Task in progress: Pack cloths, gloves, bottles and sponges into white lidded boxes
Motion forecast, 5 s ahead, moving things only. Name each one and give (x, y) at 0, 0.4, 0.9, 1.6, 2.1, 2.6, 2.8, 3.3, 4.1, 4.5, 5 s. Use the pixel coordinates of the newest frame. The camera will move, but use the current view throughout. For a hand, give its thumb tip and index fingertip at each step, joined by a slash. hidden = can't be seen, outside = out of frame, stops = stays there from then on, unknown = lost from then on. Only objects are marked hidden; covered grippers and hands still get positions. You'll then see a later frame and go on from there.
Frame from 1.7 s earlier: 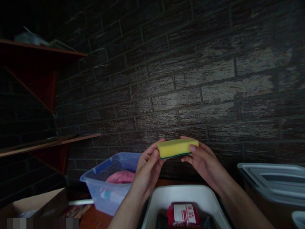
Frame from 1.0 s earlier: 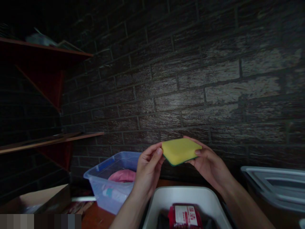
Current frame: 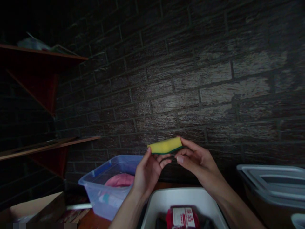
yellow and green sponge: (165, 146) (166, 150) (175, 150) (174, 154) (166, 156) (171, 159) (173, 159) (178, 162) (178, 158) (169, 157) (173, 158)
left hand: (154, 148)/(160, 141) (153, 148)/(161, 140) (167, 163)/(157, 140) (164, 163)/(165, 146) (152, 150)/(157, 146) (166, 160)/(165, 154) (169, 164)/(165, 155) (170, 179)/(162, 144) (171, 170)/(172, 155) (160, 150)/(160, 143) (168, 161)/(168, 147)
right hand: (178, 158)/(177, 138) (179, 154)/(182, 146) (183, 147)/(182, 136) (178, 164)/(176, 145) (169, 169)/(169, 146) (174, 162)/(172, 147) (175, 162)/(176, 143) (182, 158)/(181, 140) (180, 157)/(181, 141) (175, 161)/(176, 138) (178, 159)/(179, 148)

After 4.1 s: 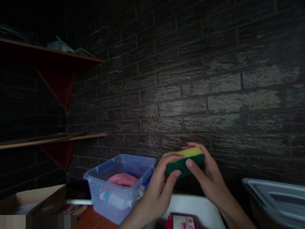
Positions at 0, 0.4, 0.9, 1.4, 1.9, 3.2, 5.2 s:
yellow and green sponge: (185, 162) (175, 160) (178, 162) (180, 211) outside outside outside
left hand: (177, 173)/(179, 158) (167, 152)/(167, 146) (174, 164)/(174, 151) (173, 222)/(178, 198) outside outside outside
right hand: (187, 161)/(188, 146) (182, 164)/(183, 142) (184, 163)/(184, 152) (189, 226)/(187, 209) outside outside outside

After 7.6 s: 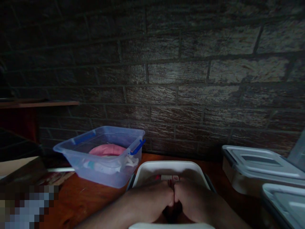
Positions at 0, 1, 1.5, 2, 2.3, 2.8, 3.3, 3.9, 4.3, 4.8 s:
left hand: (164, 217)/(172, 220) (165, 214)/(171, 217) (166, 216)/(172, 218) (160, 214)/(165, 218) (158, 216)/(162, 220) (159, 211)/(161, 217) (171, 186)/(169, 194) (169, 172)/(163, 180) (168, 174)/(166, 180) (163, 154)/(166, 156)
right hand: (176, 207)/(168, 211) (158, 199)/(158, 196) (165, 206)/(156, 213) (177, 204)/(176, 211) (181, 205)/(180, 214) (182, 200)/(183, 209) (177, 177)/(184, 189) (176, 162)/(184, 174) (177, 162)/(184, 172) (175, 139)/(175, 140)

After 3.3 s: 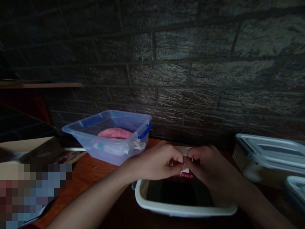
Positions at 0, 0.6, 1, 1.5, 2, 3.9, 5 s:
left hand: (181, 170)/(179, 178) (178, 157)/(172, 164) (177, 158)/(175, 164) (173, 138)/(176, 141) (175, 167)/(181, 165) (177, 151)/(180, 152) (186, 165)/(186, 163)
right hand: (187, 161)/(195, 174) (187, 147)/(195, 159) (187, 147)/(195, 157) (189, 122)/(188, 124) (178, 139)/(179, 145) (182, 138)/(182, 144) (183, 139)/(186, 144)

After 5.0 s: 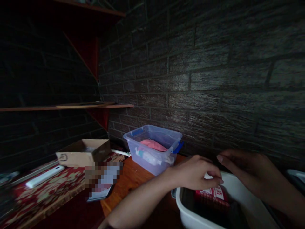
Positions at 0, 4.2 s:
left hand: (223, 185)/(223, 184) (294, 183)/(275, 185)

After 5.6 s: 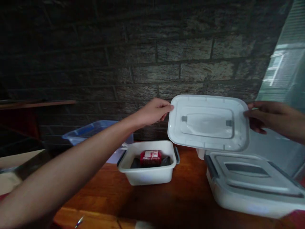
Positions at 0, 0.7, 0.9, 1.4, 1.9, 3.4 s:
white box lid with grey handle: (208, 123) (138, 145) (140, 149) (143, 153) (142, 153) (146, 155)
left hand: (174, 108)/(168, 118) (115, 150)/(124, 145) (118, 155)/(127, 149) (115, 165)/(128, 155) (128, 156)/(134, 146) (147, 160)/(150, 145)
right hand: (242, 113)/(246, 118) (173, 147)/(167, 145) (172, 152)/(164, 152) (179, 160)/(167, 158) (169, 159)/(166, 145) (145, 167)/(149, 144)

